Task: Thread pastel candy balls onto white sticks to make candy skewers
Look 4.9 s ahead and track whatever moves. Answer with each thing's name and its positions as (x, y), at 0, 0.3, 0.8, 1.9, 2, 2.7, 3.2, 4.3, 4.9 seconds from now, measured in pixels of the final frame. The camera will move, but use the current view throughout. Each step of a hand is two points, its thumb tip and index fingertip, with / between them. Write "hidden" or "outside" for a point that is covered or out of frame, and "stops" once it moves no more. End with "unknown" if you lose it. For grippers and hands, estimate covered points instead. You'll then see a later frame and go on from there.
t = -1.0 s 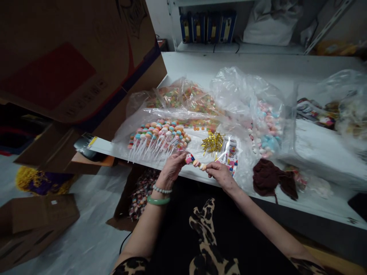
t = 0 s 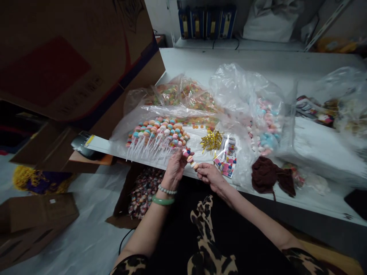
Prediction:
left hand: (182, 149)/(186, 153) (187, 152)/(189, 154) (193, 154)/(195, 157) (188, 149)/(188, 153) (192, 151)/(191, 154) (189, 150)/(192, 153) (185, 146)/(189, 149) (193, 152)/(194, 153) (201, 158)/(202, 159)
right hand: (197, 170)/(196, 170) (199, 172)/(197, 170) (199, 165)/(198, 166) (199, 160)/(203, 168) (199, 161)/(204, 169) (197, 164)/(195, 167) (197, 164)/(194, 166) (197, 166)/(192, 163) (197, 164)/(203, 172)

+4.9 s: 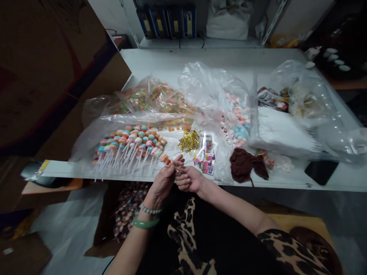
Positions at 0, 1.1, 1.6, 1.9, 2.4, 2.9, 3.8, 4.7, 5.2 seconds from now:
pastel candy skewer: (166, 160) (171, 152) (168, 156) (166, 156) (171, 154) (171, 153) (171, 153) (185, 160) (176, 173)
clear printed candy wrapper: (165, 159) (171, 151) (168, 155) (167, 155) (172, 152) (171, 152) (172, 151) (186, 158) (177, 172)
gold twist tie: hidden hidden hidden hidden hidden hidden (169, 161) (176, 164) hidden
left hand: (175, 163)/(178, 163) (171, 161)/(172, 167) (167, 165)/(167, 170) (166, 165)/(167, 169) (171, 163)/(171, 168) (170, 162)/(171, 166) (171, 161)/(170, 170) (177, 169)/(176, 175) (172, 180)/(166, 186)
right hand: (174, 169)/(181, 176) (194, 154)/(193, 156) (193, 153)/(194, 155) (192, 155)/(191, 157) (187, 151)/(188, 150) (189, 148)/(187, 146) (175, 163)/(172, 166) (176, 173)/(175, 163) unknown

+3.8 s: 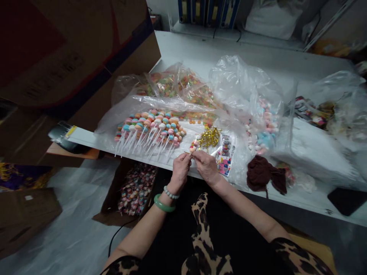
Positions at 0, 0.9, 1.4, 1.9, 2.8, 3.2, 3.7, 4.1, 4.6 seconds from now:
pastel candy skewer: (194, 145) (208, 155) (198, 167) (187, 180) hidden hidden hidden hidden hidden
clear printed candy wrapper: (194, 144) (209, 154) (199, 166) (187, 180) hidden hidden hidden hidden hidden
gold twist tie: (190, 154) (198, 158) hidden hidden hidden hidden hidden hidden hidden
clear printed candy wrapper: hidden hidden hidden hidden hidden (243, 157) (195, 159) (182, 159) (167, 155)
left hand: (193, 153)/(190, 162) (200, 163)/(196, 169) (194, 173)/(189, 177) (181, 162)/(201, 177) (168, 179)/(169, 176) (206, 172)/(206, 172) (205, 155)/(202, 159) (182, 151)/(184, 155) (159, 147)/(164, 149)
right hand: (195, 156)/(191, 159) (197, 166)/(195, 156) unknown

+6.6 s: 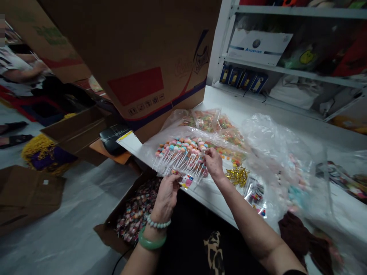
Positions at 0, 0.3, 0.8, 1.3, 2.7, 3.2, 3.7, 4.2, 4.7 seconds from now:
pastel candy skewer: hidden (212, 164) (232, 182) (237, 184) (222, 184) (219, 185) stops
clear printed candy wrapper: (182, 180) (187, 170) (208, 166) (219, 170) (215, 176) (216, 180) (216, 181) (216, 183) (219, 184)
left hand: (182, 175)/(180, 172) (188, 169)/(185, 169) (205, 164)/(204, 166) (219, 167)/(213, 167) (222, 181)/(218, 179) (218, 175)/(217, 184) (217, 172)/(218, 173) (216, 171)/(217, 174) (220, 178)/(221, 179)

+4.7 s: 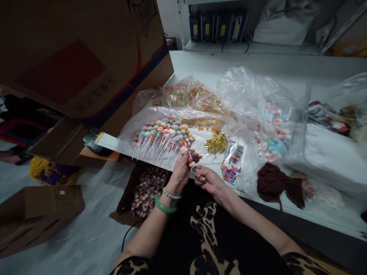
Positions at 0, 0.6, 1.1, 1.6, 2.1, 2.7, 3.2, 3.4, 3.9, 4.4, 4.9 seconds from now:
pastel candy skewer: (190, 158) (189, 153) (193, 156) (195, 156) (197, 157) (196, 156) (194, 157) (194, 156) (195, 156) (195, 155) (198, 154)
clear printed candy wrapper: (190, 157) (188, 152) (192, 155) (195, 156) (197, 157) (195, 155) (194, 156) (194, 156) (195, 156) (195, 155) (198, 154)
left hand: (188, 150)/(193, 152) (184, 144)/(185, 144) (192, 149)/(192, 150) (193, 149)/(197, 152) (197, 149)/(200, 153) (194, 146)/(192, 146) (196, 148)/(194, 152) (198, 150)/(195, 154) (203, 152)/(197, 157) (200, 150)/(200, 154) (202, 154)/(202, 160)
right hand: (198, 174)/(196, 169) (203, 165)/(200, 165) (204, 166)/(202, 165) (202, 165)/(202, 165) (201, 161)/(204, 169) (204, 159)/(208, 166) (200, 163)/(203, 166) (203, 162)/(204, 164) (205, 161)/(204, 167) (204, 163)/(205, 168) (207, 164)/(205, 168)

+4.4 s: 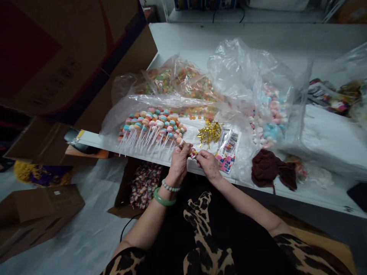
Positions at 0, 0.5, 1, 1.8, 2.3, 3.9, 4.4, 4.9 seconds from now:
pastel candy skewer: (186, 147) (189, 146) (191, 139) (187, 145) (187, 144) (199, 140) (187, 140) (185, 139)
clear printed candy wrapper: (186, 147) (189, 146) (190, 138) (186, 144) (186, 143) (199, 139) (187, 138) (185, 139)
right hand: (196, 155)/(197, 161) (199, 156)/(198, 160) (200, 156)/(198, 159) (197, 161)/(193, 156) (199, 153)/(200, 152) (198, 159)/(194, 157) unknown

